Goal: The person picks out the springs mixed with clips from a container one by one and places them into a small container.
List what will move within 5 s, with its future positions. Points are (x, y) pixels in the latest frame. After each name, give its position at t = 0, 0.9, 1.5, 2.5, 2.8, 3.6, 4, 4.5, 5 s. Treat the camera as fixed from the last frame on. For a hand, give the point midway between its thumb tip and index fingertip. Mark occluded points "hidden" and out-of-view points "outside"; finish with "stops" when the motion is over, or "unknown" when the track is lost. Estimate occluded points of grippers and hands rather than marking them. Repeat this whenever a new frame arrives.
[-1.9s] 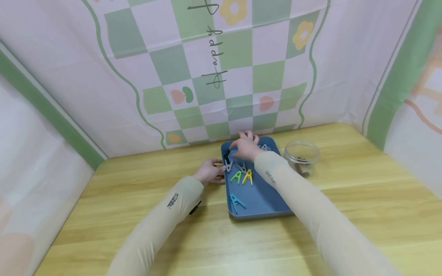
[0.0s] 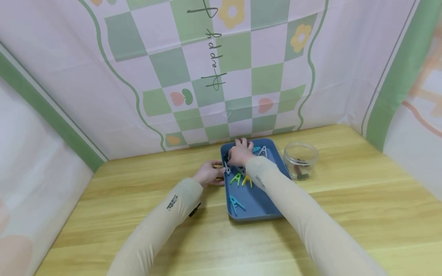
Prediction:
small black spring: (227, 159) (227, 159) (228, 159) (229, 155) (230, 153) (230, 150) (234, 149) (238, 149) (249, 146)
right hand: (238, 162) (240, 162) (241, 160) (242, 155) (243, 153) (243, 151) (247, 149) (251, 151) (263, 149)

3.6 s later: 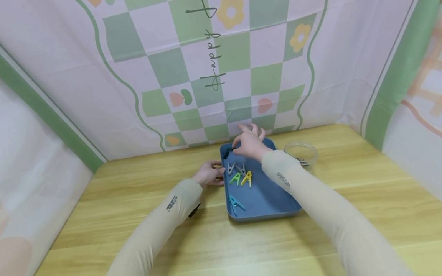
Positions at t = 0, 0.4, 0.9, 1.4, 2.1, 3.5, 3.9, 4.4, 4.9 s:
small black spring: (230, 150) (233, 149) (238, 149) (249, 146) (279, 143) (296, 158) hidden hidden hidden
right hand: (242, 151) (246, 149) (251, 151) (262, 149) (291, 146) (307, 148) (302, 147) (292, 143) (273, 139)

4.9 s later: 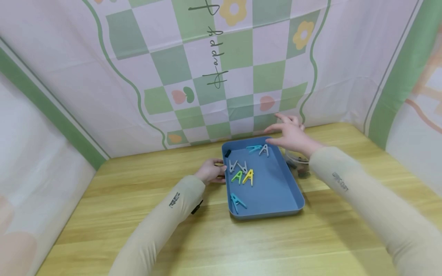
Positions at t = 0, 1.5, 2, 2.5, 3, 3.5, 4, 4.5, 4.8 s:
right hand: (275, 138) (245, 152) (241, 154) (241, 154) (240, 154) (241, 155) (243, 154) stops

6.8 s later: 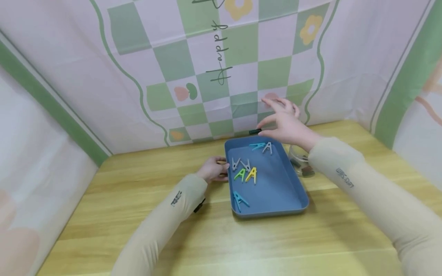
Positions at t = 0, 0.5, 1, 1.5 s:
small black spring: (254, 131) (283, 134) (302, 140) (304, 144)
right hand: (268, 132) (296, 136) (315, 141) (317, 146)

